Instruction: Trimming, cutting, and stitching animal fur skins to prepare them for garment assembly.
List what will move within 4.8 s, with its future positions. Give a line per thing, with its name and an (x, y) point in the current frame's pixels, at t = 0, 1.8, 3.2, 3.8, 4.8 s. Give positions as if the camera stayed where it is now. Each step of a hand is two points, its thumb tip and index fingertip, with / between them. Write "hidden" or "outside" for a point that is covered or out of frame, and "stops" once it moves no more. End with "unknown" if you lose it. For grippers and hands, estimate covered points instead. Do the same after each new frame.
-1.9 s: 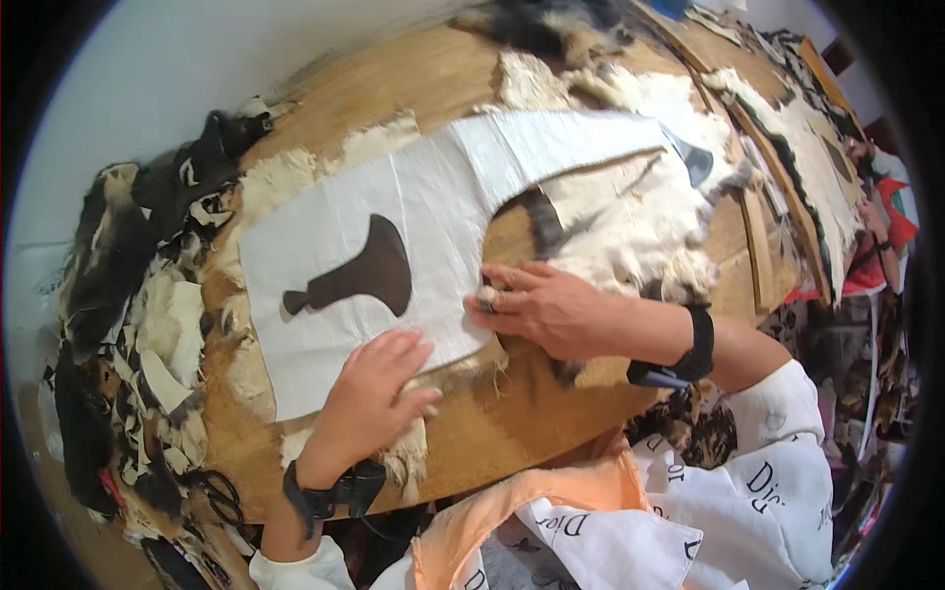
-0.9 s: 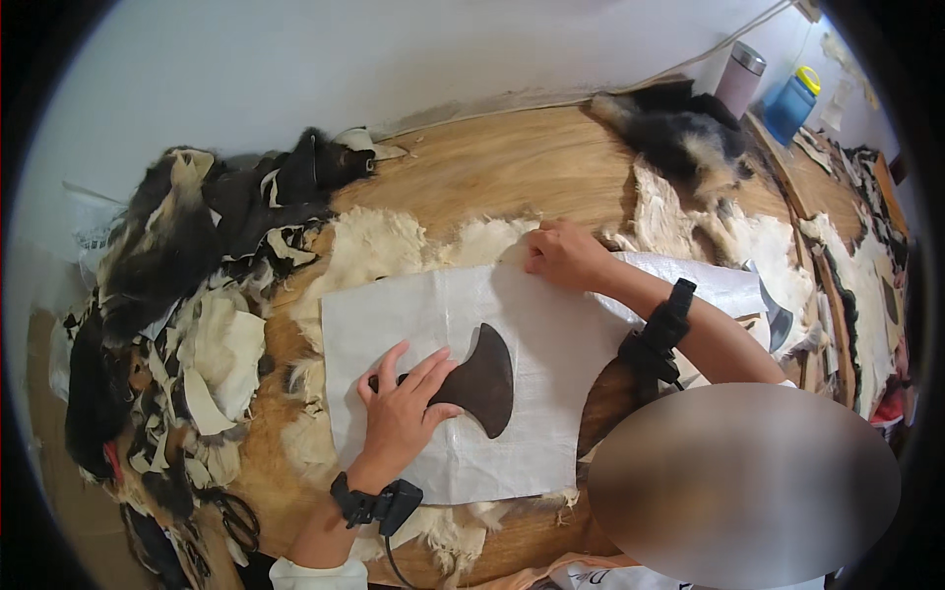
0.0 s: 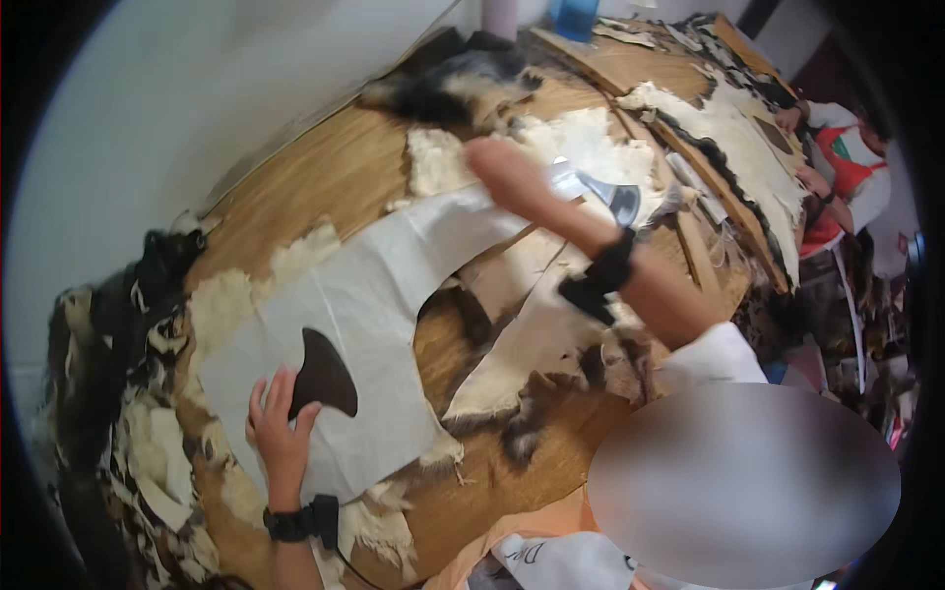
silver curved-blade fur knife: (613, 196) (386, 399) (435, 408) (404, 405) (316, 463)
ragged tan fur offcut: (381, 524) (370, 521) (374, 524) (367, 534) (356, 552)
left hand: (312, 417)/(286, 381) (473, 472)/(455, 461) (451, 470)/(448, 466) (444, 477)/(430, 469) outside
right hand: (475, 190)/(465, 177) (391, 448)/(393, 449) (425, 454)/(418, 458) (403, 459)/(393, 466) (337, 494)/(332, 493)

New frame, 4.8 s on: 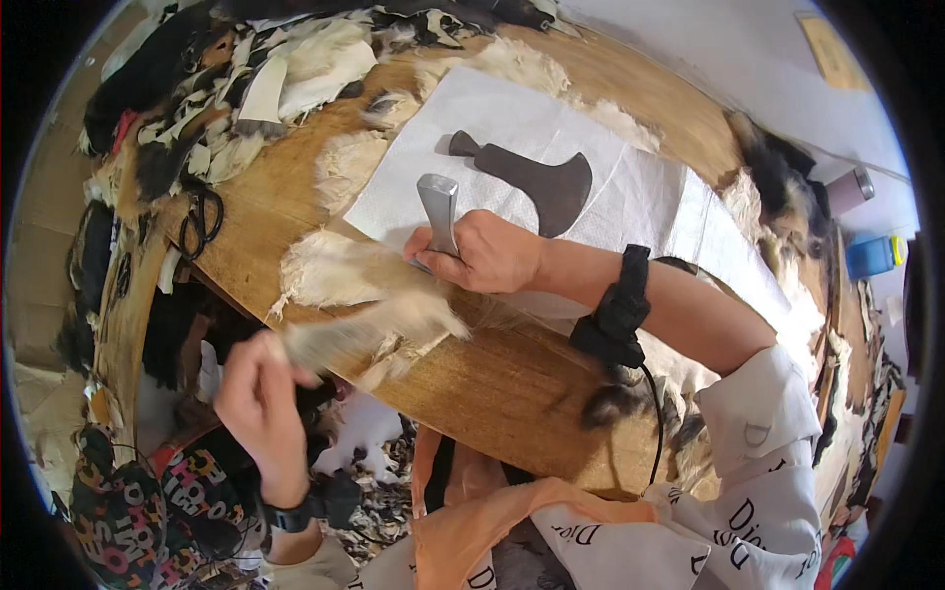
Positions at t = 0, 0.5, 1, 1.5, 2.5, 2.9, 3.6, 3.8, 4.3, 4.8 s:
silver curved-blade fur knife: (440, 221) (445, 221) (441, 232) (372, 204) (429, 165) (630, 242) (467, 262) (463, 254) (448, 266) (697, 333)
ragged tan fur offcut: (362, 310) (359, 280) (354, 267) (321, 266) (195, 216) (389, 262) (396, 293) (389, 300) (434, 313) (489, 315)
small cream hide scrap: hidden hidden hidden hidden hidden hidden hidden hidden (304, 179) (273, 180)
left hand: (295, 359)/(300, 346) (446, 316)/(433, 314) (421, 306)/(418, 293) (340, 309)/(333, 290) (159, 183)/(173, 179) (266, 169)/(310, 168) (407, 237)/(402, 236) (398, 238)/(398, 239) (299, 129)/(311, 132) (474, 331)/(499, 281)
right hand: (434, 255)/(422, 251) (433, 263)/(424, 262) (429, 269)/(419, 265) (364, 242)/(355, 236) (415, 193)/(423, 186) (695, 208)/(673, 195) (468, 236)/(449, 225) (442, 238)/(430, 235) (422, 259)/(419, 261) (667, 329)/(680, 325)

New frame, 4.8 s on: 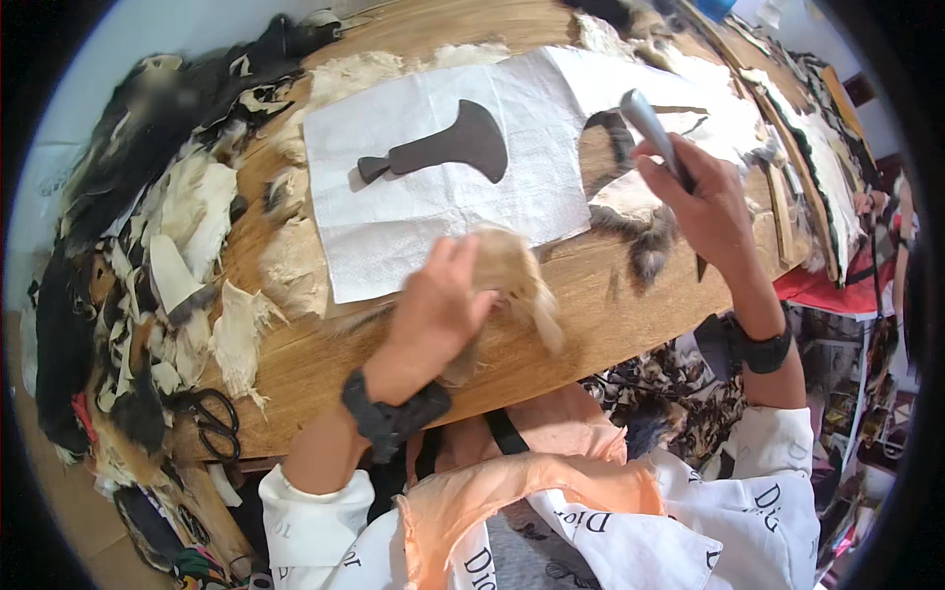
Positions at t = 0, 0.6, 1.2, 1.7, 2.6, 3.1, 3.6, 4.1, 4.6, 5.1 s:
silver curved-blade fur knife: (661, 147) (588, 166) (413, 193) (553, 96) (545, 86) (458, 158) (422, 152) (427, 214) (418, 272) (435, 303)
dark axe-shaped iron blade: (446, 146) (446, 146) (446, 146) (446, 146) (446, 146) (466, 140) (420, 131) (433, 133) stops
white woven pattern template: (529, 140) (529, 140) (529, 140) (501, 124) (543, 136) (513, 95) (539, 134) stops
large cream fur pelt: (694, 133) (694, 133) (694, 133) (675, 127) (680, 107) (668, 110) (691, 151) stops
long fluffy cream fur strip: hidden hidden hidden hidden hidden hidden hidden (316, 259) (326, 282) (327, 276)
left hand: (503, 296)/(485, 242) (323, 289)/(322, 261) (357, 319)/(354, 266) (370, 229)/(339, 184) (381, 210)/(340, 171) (380, 208)/(335, 171) (365, 205)/(316, 178) (339, 315)/(334, 299) (383, 346)/(389, 326) (367, 321)/(381, 308)
right hand: (641, 162)/(644, 153) (582, 185)/(592, 169) (397, 167)/(374, 182) (558, 111)/(554, 91) (555, 100)/(542, 81) (474, 174)/(443, 149) (444, 162)/(428, 146) (419, 182)/(387, 191) (391, 287)/(386, 280) (396, 318)/(394, 309)

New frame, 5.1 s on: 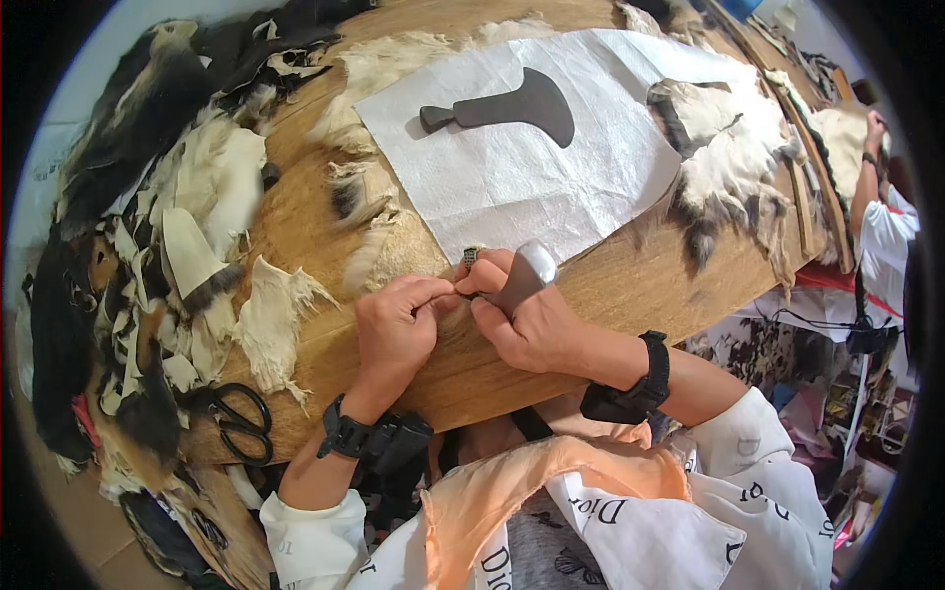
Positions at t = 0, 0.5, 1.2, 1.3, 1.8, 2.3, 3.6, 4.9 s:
silver curved-blade fur knife: (520, 280) (467, 217) (437, 153) (432, 135) (427, 129) (406, 108) (404, 96) (398, 98)
long fluffy cream fur strip: (387, 251) (396, 258) (366, 258) (322, 247) (295, 246) (226, 231) (366, 262) (377, 259)
left hand: (430, 300)/(447, 286) (424, 282)/(432, 278) (342, 248)/(346, 240) (271, 237)/(277, 227) (239, 235)/(240, 228) (129, 245)/(135, 216) (369, 146)/(363, 146) (354, 153)/(358, 148)
right hand: (477, 296)/(473, 286) (439, 246)/(450, 245) (412, 184)/(412, 189) (406, 173)/(406, 179) (397, 161)/(397, 159) (388, 148)/(389, 142) (378, 118)/(380, 125) (376, 123)/(382, 127)

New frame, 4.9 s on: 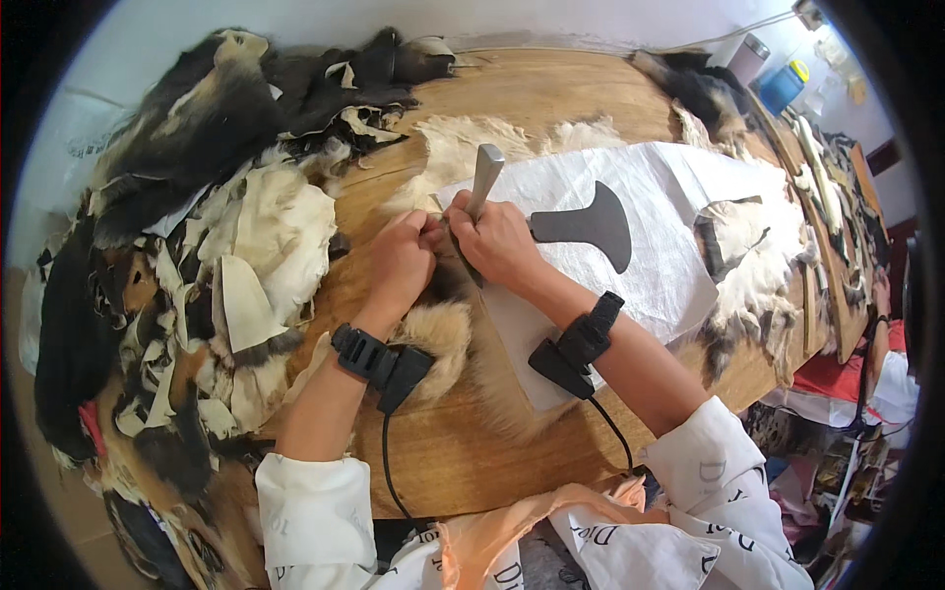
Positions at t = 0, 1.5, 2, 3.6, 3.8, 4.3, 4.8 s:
silver curved-blade fur knife: (480, 192) (469, 162) (455, 142) (620, 201) (635, 194) (669, 172) (754, 231)
white woven pattern template: (650, 229) (650, 229) (650, 229) (586, 241) (599, 239) (606, 218) (616, 222)
large cream fur pelt: (756, 258) (756, 258) (756, 258) (758, 237) (764, 256) (786, 266) (786, 266)
left hand: (427, 236)/(431, 232) (426, 216)/(426, 214) (427, 293)/(436, 267) (429, 227)/(416, 247) (454, 204)/(432, 185) (532, 300)/(527, 289) (559, 361)/(586, 321)
right hand: (457, 215)/(459, 218) (445, 196)/(446, 195) (427, 166)/(439, 177) (633, 214)/(620, 190) (638, 209)/(625, 184) (673, 191)/(676, 171) (751, 239)/(756, 237)

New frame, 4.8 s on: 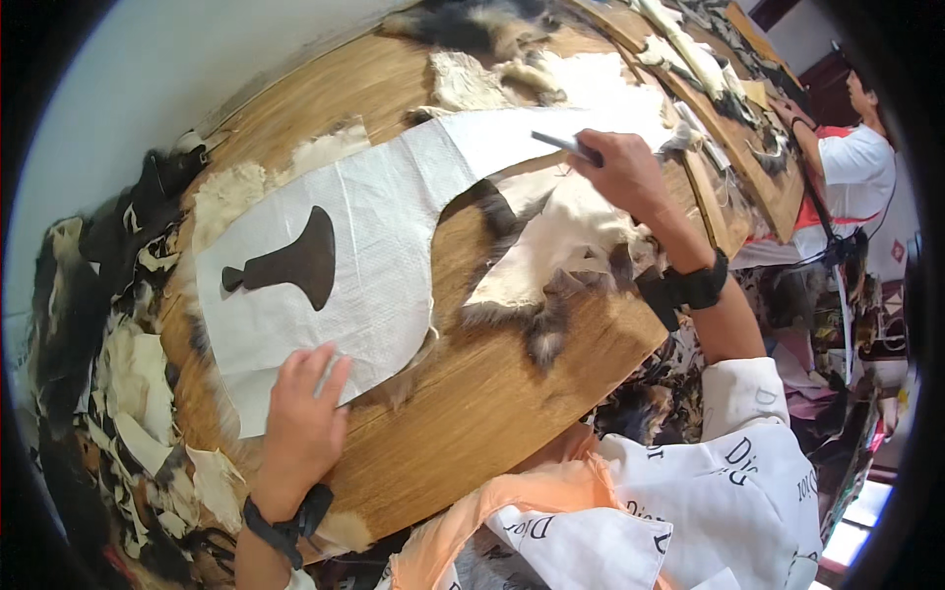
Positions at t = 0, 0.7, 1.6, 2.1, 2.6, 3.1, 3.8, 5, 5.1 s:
silver curved-blade fur knife: (569, 146) (526, 205) (465, 193) (461, 220) (557, 193) (557, 186) (627, 167) (669, 97) (653, 86)
right hand: (565, 158)/(577, 151) (536, 215)/(543, 209) (487, 203)/(483, 193) (481, 231)/(479, 218) (566, 210)/(569, 198) (567, 204)/(566, 184) (633, 181)/(633, 161) (676, 112)/(675, 105) (664, 101)/(662, 96)

